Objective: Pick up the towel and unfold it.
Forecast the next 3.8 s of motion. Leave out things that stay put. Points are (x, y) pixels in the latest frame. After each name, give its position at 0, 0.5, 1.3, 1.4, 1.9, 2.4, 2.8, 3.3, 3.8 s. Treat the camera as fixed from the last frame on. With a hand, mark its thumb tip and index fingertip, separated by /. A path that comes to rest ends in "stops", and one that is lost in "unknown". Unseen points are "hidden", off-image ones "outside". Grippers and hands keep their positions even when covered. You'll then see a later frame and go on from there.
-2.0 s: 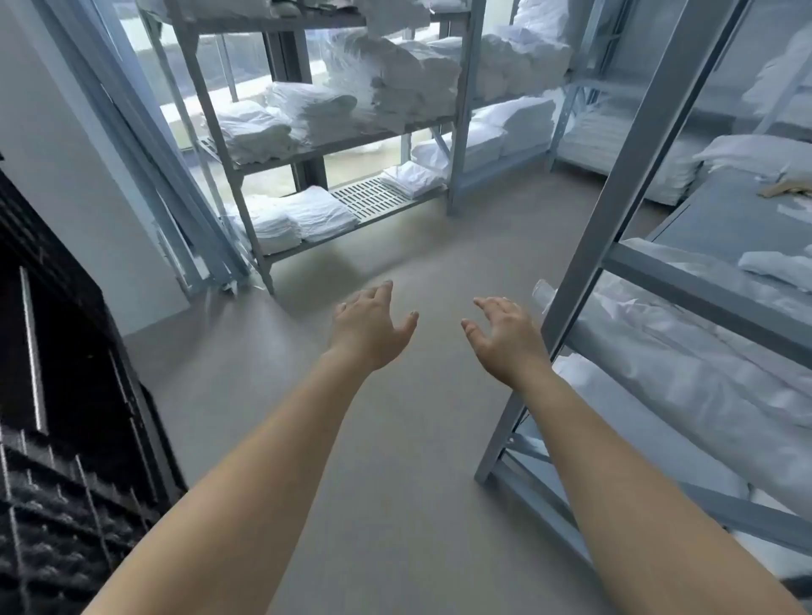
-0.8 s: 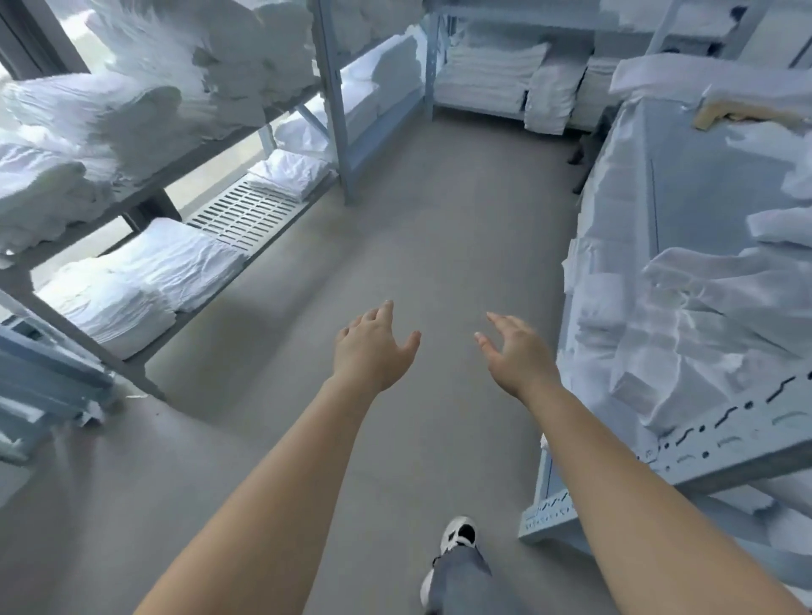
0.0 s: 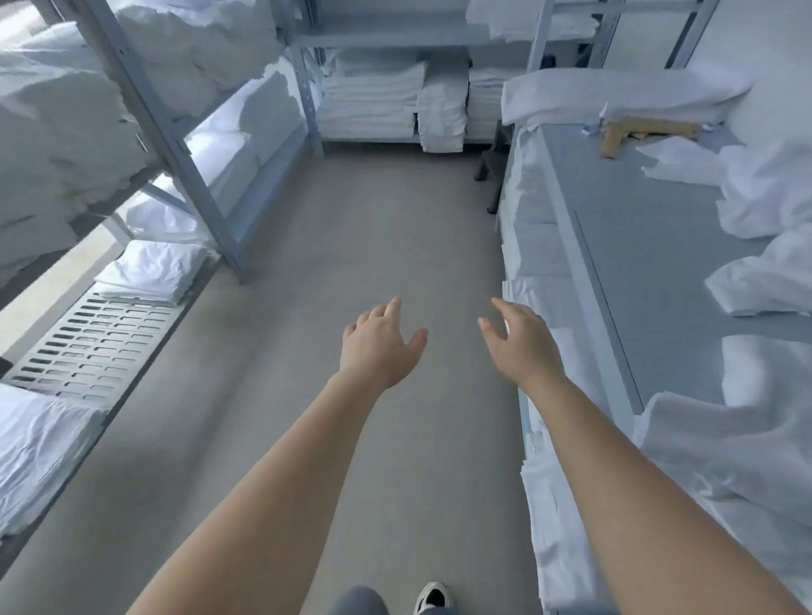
white towel: (771, 276) (771, 276) (771, 276) (771, 276) (771, 276) (771, 276) (771, 276) (771, 276) (806, 245)
left hand: (421, 325)/(394, 293) (448, 230)/(432, 213) (590, 177)/(597, 162) (609, 179)/(618, 165) (679, 170)/(694, 157) (694, 169)/(718, 156) (699, 169)/(726, 158) (737, 223)/(783, 204) (714, 269)/(742, 273)
right hand: (485, 316)/(496, 296) (499, 238)/(510, 230) (624, 208)/(644, 210) (642, 209)/(663, 212) (702, 206)/(728, 212) (713, 201)/(739, 209) (714, 201)/(742, 209) (751, 243)/(794, 247) (723, 279)/(755, 283)

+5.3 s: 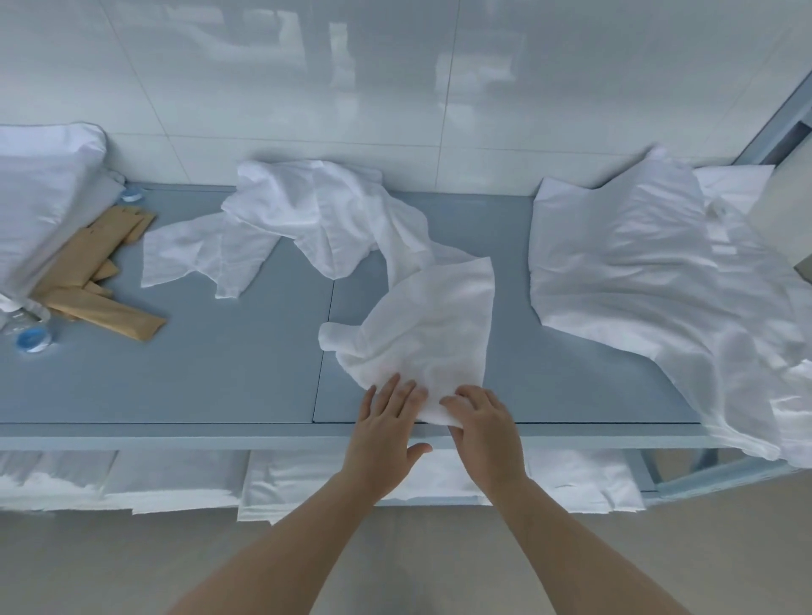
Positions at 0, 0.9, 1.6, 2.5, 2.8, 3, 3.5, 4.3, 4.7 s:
white towel: (419, 317) (447, 333) (475, 310) (454, 327) (460, 309) (461, 313) (412, 368) (433, 365) (485, 396)
left hand: (430, 440)/(422, 385) (452, 227)/(440, 253) (503, 337)/(520, 150) (441, 128)/(442, 138) (305, 162)/(318, 191) (282, 140)/(288, 172) (454, 157)/(420, 144) (550, 101)/(519, 139) (518, 187)/(516, 224)
right hand: (454, 435)/(444, 408) (508, 240)/(508, 211) (540, 133)/(507, 162) (610, 109)/(593, 159) (705, 85)/(681, 140) (732, 119)/(698, 167) (490, 154)/(510, 204) (603, 98)/(627, 171) (694, 172)/(712, 160)

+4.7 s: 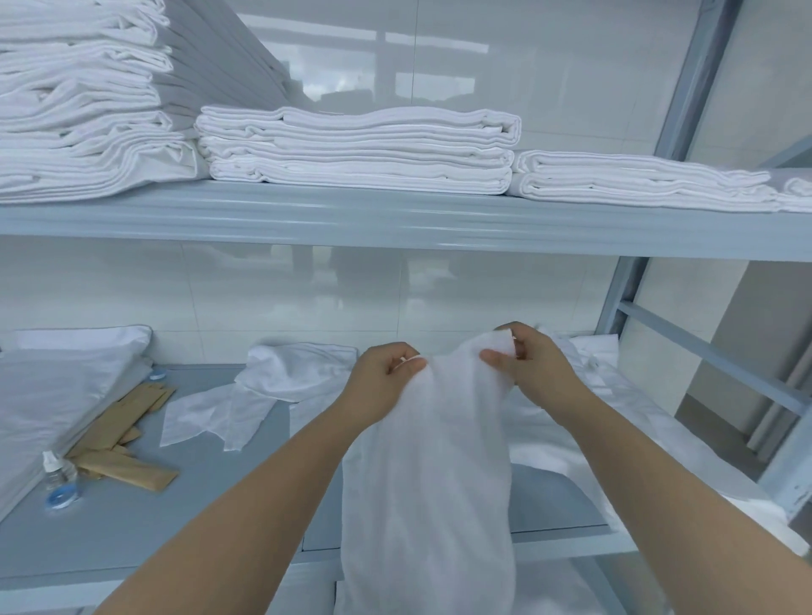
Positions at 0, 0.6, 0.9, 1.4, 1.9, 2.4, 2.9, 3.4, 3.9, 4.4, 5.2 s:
white towel: (429, 482) (423, 492) (433, 518) (525, 534) (590, 574) (559, 586) (574, 552) (545, 595) (507, 540) (518, 534) (491, 546)
left hand: (420, 359)/(421, 373) (468, 365)/(459, 380) (456, 409)/(439, 423) (475, 441)/(460, 459) (597, 394)/(598, 412) (575, 431)/(547, 445) (511, 418)/(503, 446) (572, 384)/(575, 404) (469, 393)/(469, 407) (447, 386)/(451, 409) (421, 414)/(444, 417)
right hand: (481, 351)/(486, 347) (491, 362)/(482, 365) (545, 385)/(535, 382) (734, 427)/(711, 422) (651, 419)/(640, 407) (623, 368)/(627, 394) (723, 353)/(736, 394) (565, 410)/(598, 437) (589, 366)/(593, 391) (654, 383)/(651, 408) (580, 376)/(597, 410)

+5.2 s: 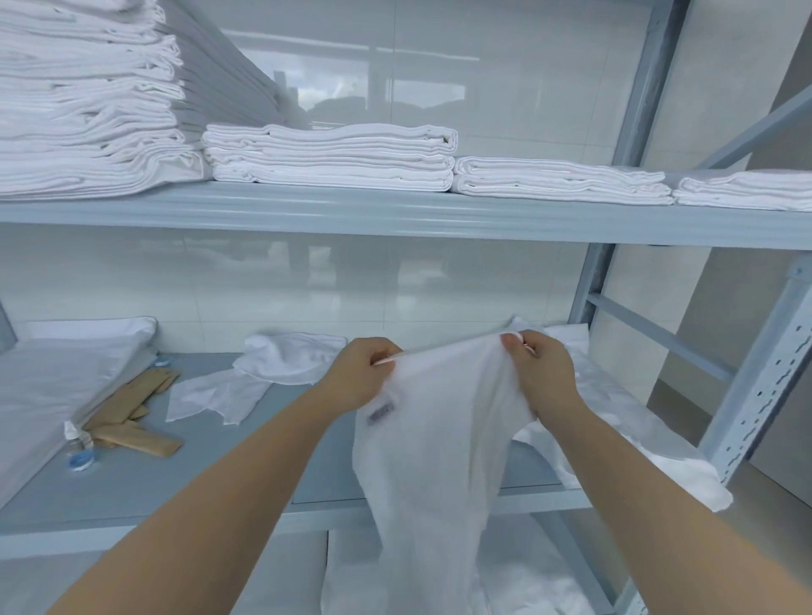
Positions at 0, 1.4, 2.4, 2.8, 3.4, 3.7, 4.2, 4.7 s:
white towel: (434, 463) (437, 485) (412, 485) (411, 463) (352, 449) (322, 453) (327, 460) (305, 497)
left hand: (382, 366)/(400, 368) (439, 329)/(437, 362) (408, 330)/(415, 326) (371, 283)/(376, 277) (260, 261)/(262, 260) (169, 303)/(173, 299) (124, 378)/(120, 383) (153, 408)/(152, 404)
right hand: (508, 335)/(518, 359) (442, 344)/(452, 359) (425, 374)/(446, 378) (429, 427)/(436, 422) (471, 463)/(489, 466) (479, 419)/(487, 426) (481, 361)/(478, 364) (465, 385)/(462, 385)

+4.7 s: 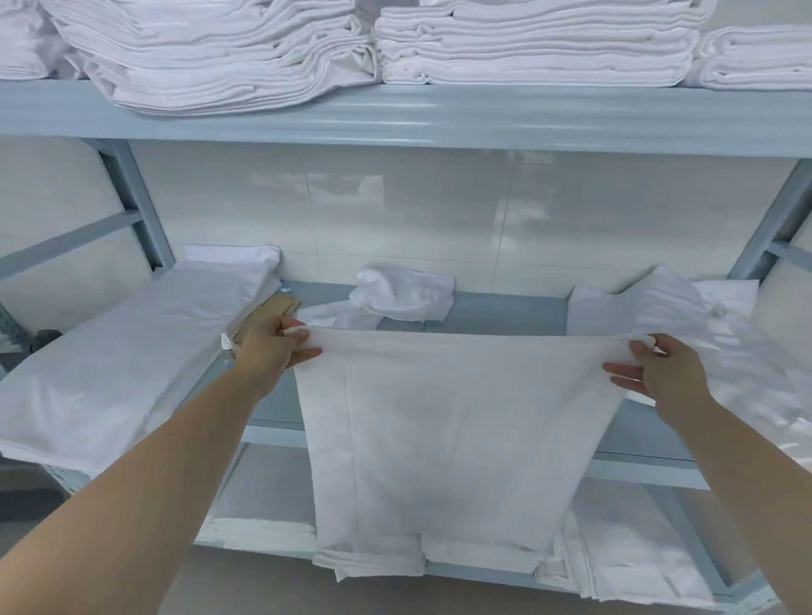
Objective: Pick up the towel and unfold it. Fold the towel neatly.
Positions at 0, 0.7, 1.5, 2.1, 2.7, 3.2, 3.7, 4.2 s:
white towel: (450, 437) (468, 393) (465, 403) (466, 412) (464, 412) (461, 406) (462, 401) (465, 399)
left hand: (306, 334)/(306, 330) (368, 307)/(367, 306) (450, 357)/(452, 341) (408, 347)/(403, 339) (404, 383)/(396, 363) (420, 377)/(408, 354) (419, 369)/(415, 352) (415, 399)/(405, 376)
right hand: (633, 344)/(629, 343) (578, 315)/(581, 313) (456, 359)/(456, 343) (523, 356)/(532, 345) (521, 391)/(529, 374) (493, 379)/(505, 362) (490, 368)/(499, 352) (512, 401)/(518, 383)

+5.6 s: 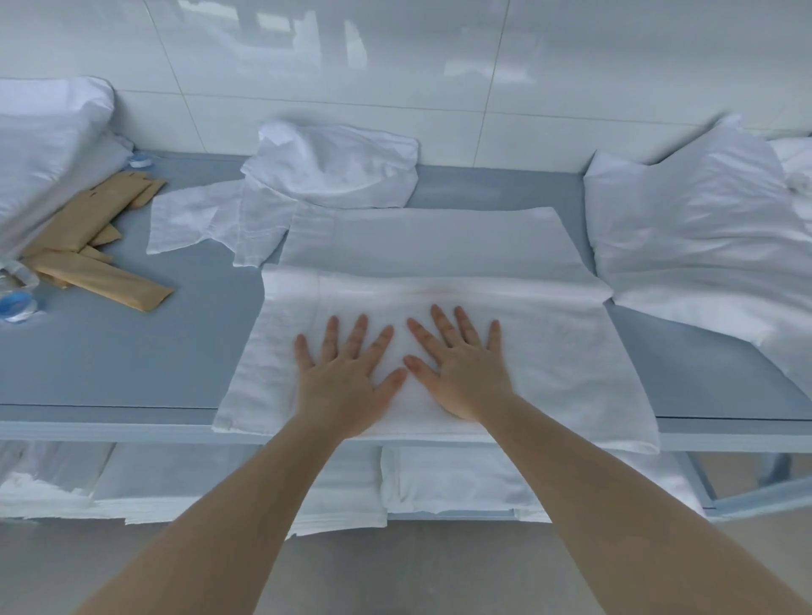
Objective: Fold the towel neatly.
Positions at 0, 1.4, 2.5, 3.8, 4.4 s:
white towel: (434, 323) (433, 332) (448, 331) (457, 350) (437, 335)
left hand: (400, 367)/(385, 321) (337, 440)/(360, 369) (206, 374)/(219, 357) (311, 257)/(302, 269) (296, 251)/(291, 266)
right hand: (410, 355)/(415, 313) (573, 461)/(556, 395) (725, 451)/(709, 406) (590, 273)/(600, 287) (577, 259)/(583, 279)

